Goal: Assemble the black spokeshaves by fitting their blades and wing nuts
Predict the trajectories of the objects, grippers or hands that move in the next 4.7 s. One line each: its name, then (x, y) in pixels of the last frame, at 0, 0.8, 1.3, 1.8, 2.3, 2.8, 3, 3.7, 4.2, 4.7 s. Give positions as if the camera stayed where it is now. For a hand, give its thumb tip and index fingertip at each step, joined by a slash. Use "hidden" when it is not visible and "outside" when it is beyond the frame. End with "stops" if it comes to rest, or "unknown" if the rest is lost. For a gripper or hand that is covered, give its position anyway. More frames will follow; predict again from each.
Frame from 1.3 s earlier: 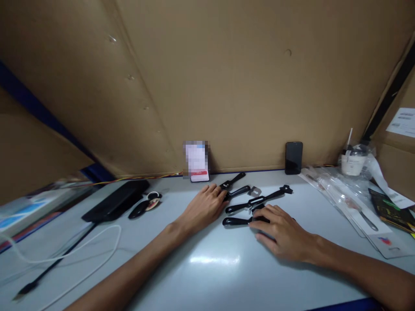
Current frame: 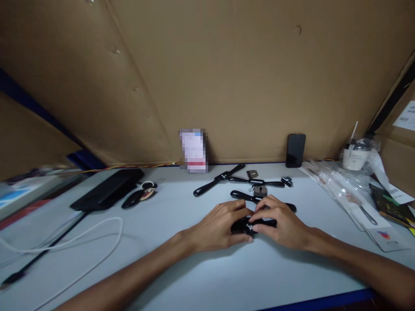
black spokeshave: (249, 226) (250, 224) (251, 224) (252, 223) (252, 222) (252, 222) (253, 222) (253, 222) (252, 209) (254, 198)
left hand: (254, 239)/(251, 222) (255, 237)/(251, 222) (256, 240)/(251, 224) (254, 237)/(256, 216) (255, 236)/(256, 216) (254, 235)/(256, 216) (255, 235)/(256, 216) (256, 234)/(256, 215) (245, 206)/(250, 194) (212, 174)/(215, 170)
right hand: (253, 226)/(246, 223) (260, 221)/(246, 225) (265, 221)/(250, 230) (262, 212)/(256, 205) (255, 222)/(249, 205) (268, 211)/(254, 199) (269, 203)/(262, 202) (273, 208)/(259, 205) (267, 209)/(262, 213) (267, 204)/(268, 201)

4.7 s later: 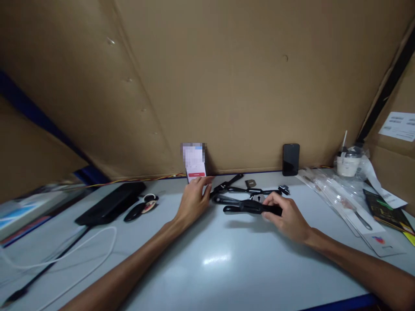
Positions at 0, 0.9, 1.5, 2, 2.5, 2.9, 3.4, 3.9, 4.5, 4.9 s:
black spokeshave: (252, 206) (248, 217) (248, 225) (248, 225) (248, 225) (248, 225) (250, 229) (242, 234) stops
black spokeshave: (221, 187) (219, 188) (259, 230) (258, 230) (256, 228) (256, 227) (255, 234) (228, 186) (223, 191) (221, 190)
left hand: (211, 185)/(214, 181) (208, 194)/(211, 191) (244, 228)/(253, 224) (243, 229)/(252, 227) (243, 228)/(252, 224) (243, 228)/(253, 220) (250, 228)/(250, 207) (217, 187)/(220, 182) (227, 199)/(231, 195) (248, 229)/(248, 221)
right hand: (264, 212)/(265, 209) (261, 222)/(255, 218) (270, 202)/(269, 205) (269, 223)/(261, 218) (272, 215)/(258, 195) (271, 231)/(250, 203) (278, 202)/(265, 191) (284, 185)/(278, 183) (269, 212)/(265, 213) (253, 279)/(253, 257)

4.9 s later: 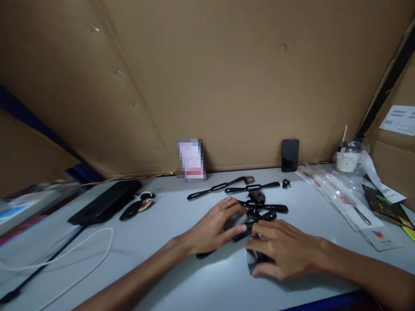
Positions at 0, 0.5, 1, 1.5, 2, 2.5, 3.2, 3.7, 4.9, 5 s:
black spokeshave: (241, 232) (242, 227) (242, 232) (244, 229) (244, 229) (245, 229) (245, 228) (245, 228) (251, 237) (254, 237)
slotted steel blade: (255, 260) (291, 233) (273, 217) (269, 205) (271, 204) (271, 204) (272, 204) (272, 204) (274, 208) (272, 213)
small black blade cap: (253, 213) (253, 213) (253, 213) (253, 213) (253, 213) (264, 208) (284, 197) (289, 199) stops
left hand: (247, 226)/(247, 218) (241, 218)/(243, 225) (249, 241)/(240, 231) (249, 233)/(245, 230) (248, 232)/(248, 217) (249, 232)/(244, 222) (250, 232)/(248, 221) (250, 232)/(248, 224) (255, 250)/(240, 239) (255, 251)/(242, 239)
right hand: (252, 275)/(252, 254) (288, 243)/(288, 225) (276, 218)/(270, 212) (271, 204)/(269, 205) (268, 199)/(265, 198) (264, 204)/(263, 213) (275, 188)/(272, 194) (291, 182)/(289, 185) (275, 207)/(271, 205) (271, 209)/(270, 206)

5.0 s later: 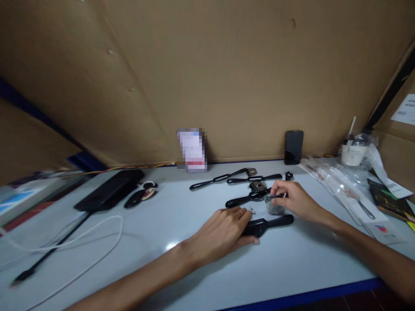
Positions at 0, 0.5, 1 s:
slotted steel blade: (274, 205) (260, 211) (261, 228)
right hand: (273, 202)/(272, 199) (261, 213)/(258, 206) (266, 217)/(260, 218)

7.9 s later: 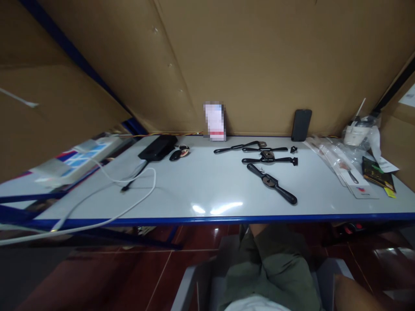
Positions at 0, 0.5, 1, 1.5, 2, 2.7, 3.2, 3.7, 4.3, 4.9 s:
black spokeshave: (270, 181) (270, 181) (275, 184) (281, 188) (283, 188) stops
slotted steel blade: (269, 181) (269, 181) (275, 184) (281, 189) (283, 189) stops

